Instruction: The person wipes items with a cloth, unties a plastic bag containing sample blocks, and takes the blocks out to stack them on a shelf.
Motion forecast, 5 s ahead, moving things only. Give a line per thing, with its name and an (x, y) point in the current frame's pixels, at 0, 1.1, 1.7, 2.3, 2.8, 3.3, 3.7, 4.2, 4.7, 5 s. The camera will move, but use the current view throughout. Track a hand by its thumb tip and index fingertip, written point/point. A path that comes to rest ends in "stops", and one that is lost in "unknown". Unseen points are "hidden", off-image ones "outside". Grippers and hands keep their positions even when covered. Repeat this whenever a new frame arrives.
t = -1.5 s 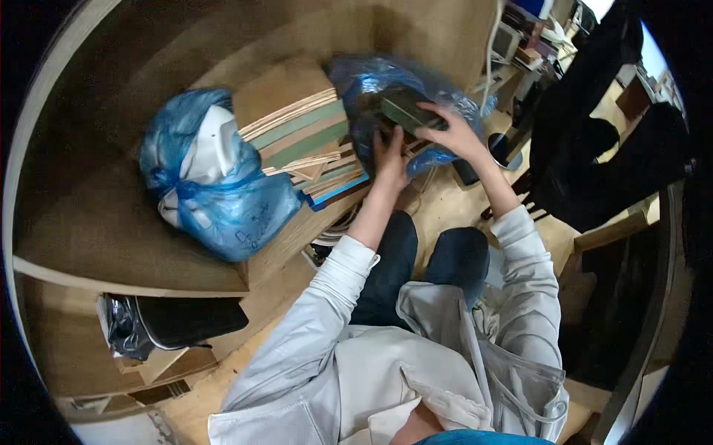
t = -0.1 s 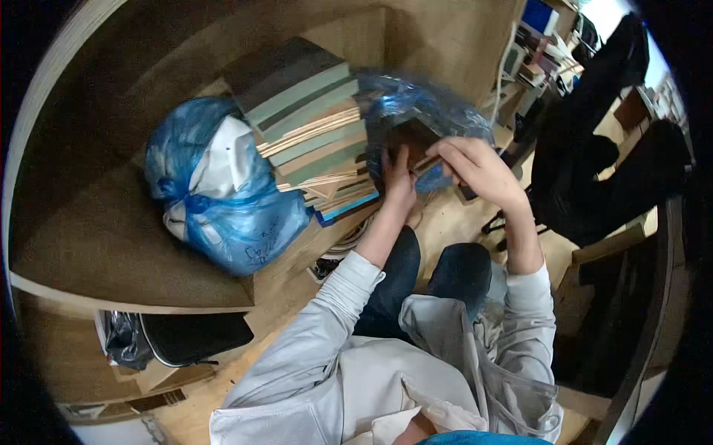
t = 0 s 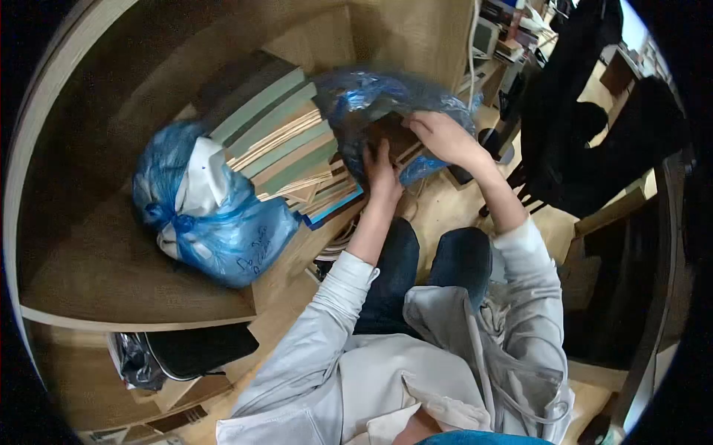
open translucent blue plastic bag: (392, 111) (367, 108) (382, 107) (415, 122) (508, 200) (498, 263) (491, 263) (531, 252) stops
bunch of dark brown wood blocks: (394, 139) (388, 152) (390, 151) (393, 162) (456, 248) (504, 207) (480, 222) (394, 115) stops
light plywood block: hidden hidden hidden (415, 94) (545, 212) (536, 302) (570, 298) (553, 253) (511, 183) (467, 164)
light plywood block: hidden hidden hidden hidden hidden (537, 251) (553, 244) (515, 203) (457, 176) (418, 153)
gray-faced green block: hidden hidden hidden hidden hidden (535, 263) (547, 278) (516, 233) (469, 173) (422, 169)
left hand: (384, 140)/(372, 137) (378, 149)/(373, 151) (379, 150)/(364, 148) (379, 151)/(362, 150) (440, 213)/(447, 204) (490, 196)/(497, 193) (469, 209)/(488, 212) (385, 113)/(354, 109) (428, 150)/(394, 128) (439, 178)/(419, 155)
right hand: (414, 124)/(406, 120) (330, 87)/(327, 71) (349, 95)/(349, 74) (437, 88)/(425, 84) (559, 214)/(553, 202) (547, 302)/(546, 265) (576, 298)/(556, 270) (568, 257)/(548, 234) (530, 191)/(504, 172) (496, 168)/(466, 156)

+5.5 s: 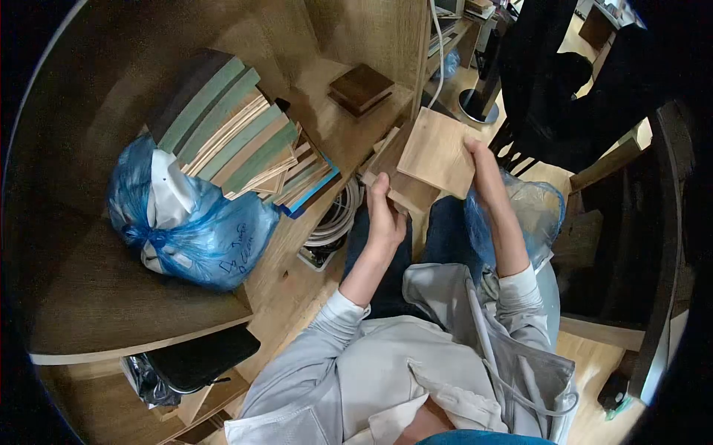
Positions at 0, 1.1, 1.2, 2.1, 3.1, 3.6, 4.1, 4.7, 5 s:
light plywood block: (440, 151) (339, 128) stops
brown woodgrain block: (403, 184) (383, 248) (385, 238) (435, 164) (364, 80) (372, 82) stops
light plywood block: (381, 147) (417, 237) (415, 229) (413, 191) (416, 206) (424, 184) (392, 104) (341, 123) (341, 123)
brown woodgrain block with tan back: hidden hidden hidden (396, 205) (386, 218) (400, 198) (385, 207) (379, 200) (386, 191)
light plywood block: hidden hidden hidden hidden hidden (378, 215) (363, 217) (359, 213) (363, 210)
gray-faced green block: hidden hidden hidden hidden hidden (391, 205) (375, 213) (370, 207) (378, 198)
left hand: (381, 175)/(389, 165) (355, 240)/(374, 237) (357, 234)/(376, 230) (380, 202)/(386, 199) (366, 216)/(384, 210) (360, 205)/(390, 191) (346, 214)/(377, 199) (344, 208)/(374, 194) (348, 204)/(373, 191)
right hand: (464, 138)/(452, 132) (360, 103)/(354, 86) (372, 106)/(366, 89) (450, 155)/(443, 158) (362, 89)/(357, 70) (434, 194)/(432, 173) (413, 123)/(413, 105) (391, 133)/(382, 120) (411, 180)/(406, 175)

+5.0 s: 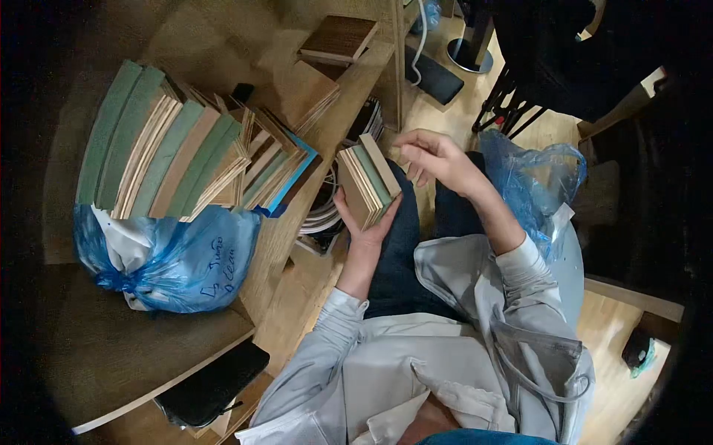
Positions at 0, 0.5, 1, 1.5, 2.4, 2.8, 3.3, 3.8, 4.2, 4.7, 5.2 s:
brown woodgrain block with tan back: (380, 165) (404, 131) (329, 24) (337, 31) stops
light plywood block: (355, 191) (371, 192) (364, 203) (364, 175) (354, 62) (290, 86) stops
gray-faced green block: (371, 175) (396, 173) (387, 186) (382, 153) (386, 174) (383, 181) (378, 164) (405, 127) (359, 18) (393, 66) (382, 83)
left hand: (336, 188)/(364, 167) (336, 188)/(358, 160) (333, 198)/(356, 175) (326, 175)/(357, 153) (350, 174)/(367, 154) (346, 179)/(365, 160) (333, 169)/(359, 151) (339, 162)/(372, 135) (366, 175)/(378, 159) (391, 420)/outside outside
right hand: (405, 151)/(398, 145) (434, 129)/(423, 114) (359, 23)/(342, 8) (396, 117)/(389, 108) (407, 78)/(404, 63) (323, 91)/(312, 77) (398, 82)/(388, 80) (418, 124)/(412, 117) (400, 33)/(402, 18) (423, 74)/(427, 62) (417, 100)/(416, 84)

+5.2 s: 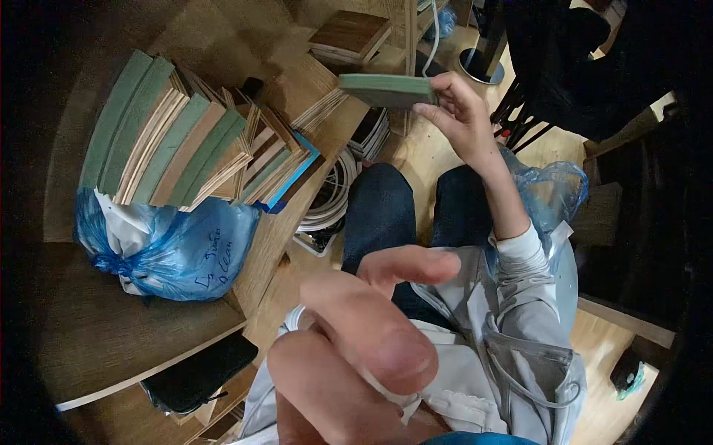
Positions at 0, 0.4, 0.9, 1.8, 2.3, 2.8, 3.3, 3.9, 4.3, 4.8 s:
brown woodgrain block with tan back: (350, 33) (350, 33) (350, 33) (350, 33) (349, 30) (343, 32) stops
gray-faced green block: (388, 90) (351, 132) (317, 114) (318, 104) stops
left hand: outside (435, 436)/(468, 414) (437, 439)/(468, 414) (419, 221)/(432, 203) (372, 83)/(345, 68) (360, 80)/(330, 67) (361, 84)/(329, 68) (354, 88)/(325, 67) (358, 85)/(335, 59) (358, 82)/(332, 64)
right hand: (422, 109)/(423, 93) (385, 149)/(369, 138) (345, 130)/(334, 117) (366, 73)/(387, 50) (379, 40)/(389, 36) (380, 34)/(385, 38) (380, 45)/(378, 32) (380, 47)/(373, 39) (376, 51)/(369, 42) (382, 53)/(382, 43)

